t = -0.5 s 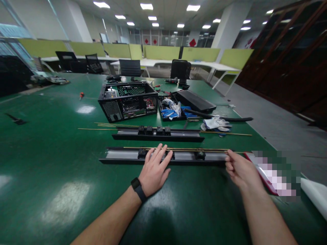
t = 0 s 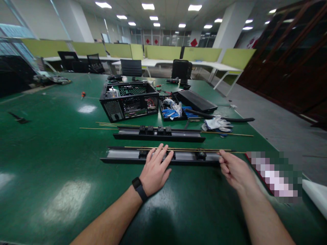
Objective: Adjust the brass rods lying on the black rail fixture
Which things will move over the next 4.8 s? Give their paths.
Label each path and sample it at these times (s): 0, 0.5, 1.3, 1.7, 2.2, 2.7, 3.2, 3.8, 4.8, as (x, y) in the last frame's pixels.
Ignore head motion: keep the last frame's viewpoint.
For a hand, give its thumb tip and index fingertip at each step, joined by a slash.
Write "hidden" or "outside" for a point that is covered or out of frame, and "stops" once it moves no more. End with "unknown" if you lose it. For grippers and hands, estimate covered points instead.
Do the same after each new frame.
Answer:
long thin brass rod: (211, 151) (202, 151) (189, 151) (178, 150) (163, 151) (151, 150) (166, 150) hidden (155, 151)

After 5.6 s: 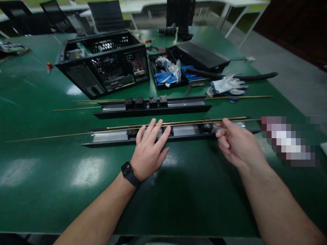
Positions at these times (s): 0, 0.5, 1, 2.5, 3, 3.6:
long thin brass rod: (139, 129) (131, 129) (114, 130) (98, 132) (94, 132) (104, 131)
right hand: (223, 117)/(222, 125) (225, 117)/(224, 124) (222, 117)/(223, 125) (221, 119)/(218, 124) (229, 114)/(221, 121) (216, 118)/(215, 125)

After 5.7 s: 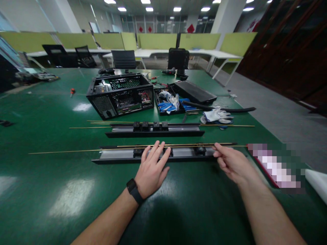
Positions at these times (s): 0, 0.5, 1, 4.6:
long thin brass rod: (141, 148) (152, 148) (165, 147) hidden

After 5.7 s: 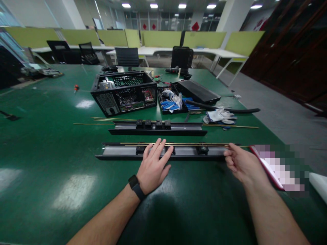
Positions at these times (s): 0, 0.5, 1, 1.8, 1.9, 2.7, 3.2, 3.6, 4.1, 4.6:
long thin brass rod: (212, 146) (206, 146) (194, 146) (170, 146) (164, 146) (147, 146) (145, 146) (133, 146) (120, 146) (114, 146)
right hand: (225, 141)/(226, 148) (224, 142)/(225, 147) (220, 143)/(224, 149) (219, 143)/(222, 149) (216, 143)/(218, 149) (218, 142)/(220, 148) (222, 142)/(222, 147) (223, 142)/(223, 147) (218, 142)/(219, 147) (213, 142)/(215, 149)

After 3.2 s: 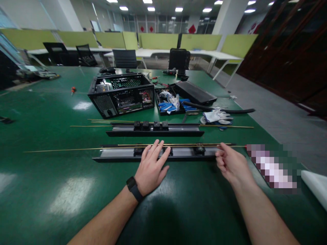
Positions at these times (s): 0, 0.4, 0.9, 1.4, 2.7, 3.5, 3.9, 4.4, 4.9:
long thin brass rod: (143, 148) (130, 148) (118, 148) (111, 148) (108, 147) (126, 147) (134, 147) (138, 147) (142, 146)
right hand: (218, 142)/(218, 147) (219, 142)/(219, 147) (214, 142)/(215, 147) (210, 143)/(211, 149) (211, 142)/(214, 147) (217, 140)/(218, 147) (225, 139)/(224, 146) stops

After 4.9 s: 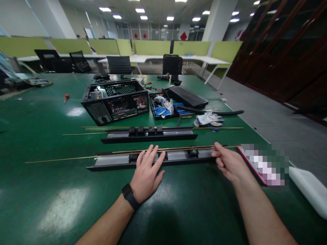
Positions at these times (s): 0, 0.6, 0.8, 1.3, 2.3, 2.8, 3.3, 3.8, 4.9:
long thin brass rod: (137, 152) (152, 152) (160, 151) (171, 150) (191, 150) (199, 150) (207, 149) (208, 148) hidden
right hand: (214, 142)/(215, 149) (213, 144)/(216, 151) (220, 143)/(220, 149) (220, 145)/(219, 149) (221, 144)/(222, 149) (220, 144)/(222, 149) (224, 146)/(224, 149) (213, 146)/(215, 150) unknown

